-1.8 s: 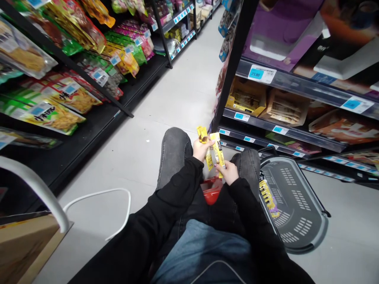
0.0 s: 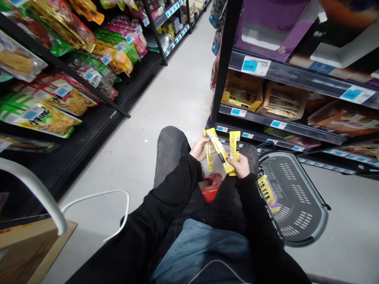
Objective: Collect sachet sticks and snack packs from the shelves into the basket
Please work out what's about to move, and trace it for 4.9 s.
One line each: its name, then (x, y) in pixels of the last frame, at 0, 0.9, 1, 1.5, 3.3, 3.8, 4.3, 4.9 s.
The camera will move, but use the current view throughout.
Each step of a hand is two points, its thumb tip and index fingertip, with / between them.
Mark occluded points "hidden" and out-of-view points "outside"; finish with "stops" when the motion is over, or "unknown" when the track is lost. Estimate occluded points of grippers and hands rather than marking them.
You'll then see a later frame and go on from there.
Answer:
yellow sachet stick: (234, 151) (232, 143) (231, 144) (238, 148) (294, 187) hidden hidden hidden
yellow sachet stick: (220, 150) (224, 143) (225, 143) (226, 143) (240, 147) (282, 151) (283, 155) (295, 203)
yellow sachet stick: (208, 151) (216, 150) (216, 151) (216, 155) (233, 154) (277, 152) (279, 156) (281, 173)
left hand: (211, 138)/(214, 139) (226, 155)/(225, 149) (227, 155)/(225, 150) (230, 154)/(227, 148) (247, 154)/(238, 156) (289, 157)/(278, 157) (290, 159)/(281, 161) (294, 171)/(284, 173)
right hand: (226, 159)/(228, 155) (228, 148)/(230, 149) (228, 149)/(229, 149) (235, 148)/(235, 151) (287, 184)/(287, 187) unknown

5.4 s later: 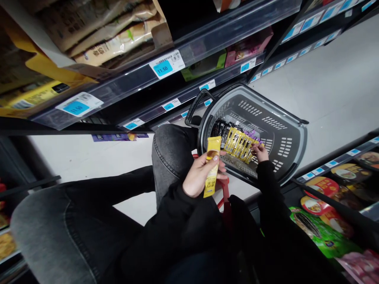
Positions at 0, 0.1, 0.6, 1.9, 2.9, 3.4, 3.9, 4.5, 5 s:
yellow sachet stick: (211, 166) (220, 171) (255, 173) (245, 153) hidden hidden hidden hidden hidden
bunch of yellow sachet sticks: hidden hidden hidden hidden hidden hidden outside outside (56, 257)
left hand: (222, 156)/(223, 154) (232, 161)/(232, 159) (239, 191)/(237, 181) (230, 183)/(226, 175) (128, 186)/(131, 178) (131, 181)/(132, 173) (126, 184)/(129, 174) (116, 178)/(125, 167) (15, 248)/(73, 219)
right hand: (251, 143)/(250, 145) (249, 149)/(242, 147) (298, 158)/(268, 156) (246, 136)/(248, 138) outside unknown

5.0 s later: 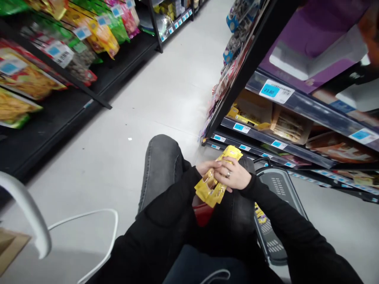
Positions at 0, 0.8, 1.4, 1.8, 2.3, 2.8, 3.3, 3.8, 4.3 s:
bunch of yellow sachet sticks: (217, 177) (218, 173) (216, 168) stops
pair of yellow sachet sticks: hidden hidden (238, 171) (232, 170) (227, 169) (238, 170) (233, 172) (231, 170) (230, 168)
left hand: (222, 160)/(231, 167) (226, 182)/(227, 164) (223, 174)/(225, 163) (222, 171)/(220, 157) (224, 177)/(225, 162) (223, 176)/(228, 164) (223, 173)/(226, 164) (223, 170)/(223, 159) (226, 172)/(224, 163)

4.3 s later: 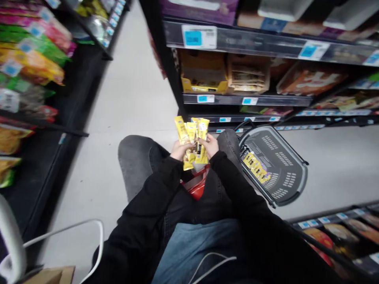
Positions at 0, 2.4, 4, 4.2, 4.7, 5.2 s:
bunch of yellow sachet sticks: (186, 142) (255, 154) (181, 140) (187, 139) (192, 137) (205, 138)
left hand: (197, 145)/(195, 138) (263, 156)/(262, 159) (190, 139)/(187, 137) (191, 134)/(193, 135) (197, 139)/(191, 136) (197, 139)/(194, 137)

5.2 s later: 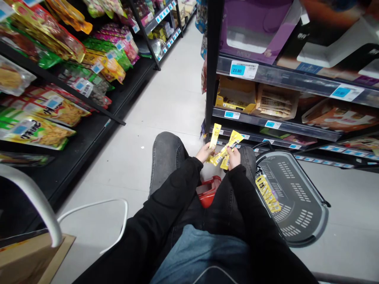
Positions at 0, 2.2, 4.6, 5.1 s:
bunch of yellow sachet sticks: (225, 148) (222, 148) (276, 178) hidden
left hand: (218, 148)/(215, 146) (223, 148)/(225, 149) (279, 185)/(276, 184) (275, 196)/(272, 192)

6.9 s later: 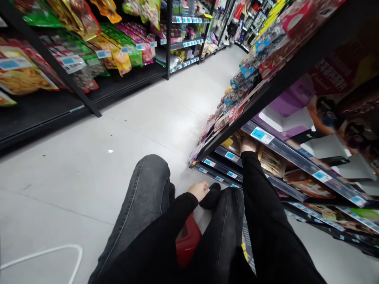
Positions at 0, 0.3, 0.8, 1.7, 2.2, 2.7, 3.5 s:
small bunch of yellow sachet sticks: (238, 139) (244, 139) (209, 189) (224, 197) (223, 193) (222, 194) (226, 195)
left hand: (208, 190)/(209, 188) (211, 188)/(212, 188) (214, 185)/(218, 197) (227, 205)/(223, 193) (223, 190)/(218, 191) (225, 203)/(218, 192) (223, 192)/(218, 191)
right hand: (239, 140)/(243, 139) (243, 144)/(248, 142) (205, 196)/(200, 194) (229, 196)/(226, 195) (233, 197)/(231, 197) (230, 197)/(228, 199) (231, 195)/(231, 197)

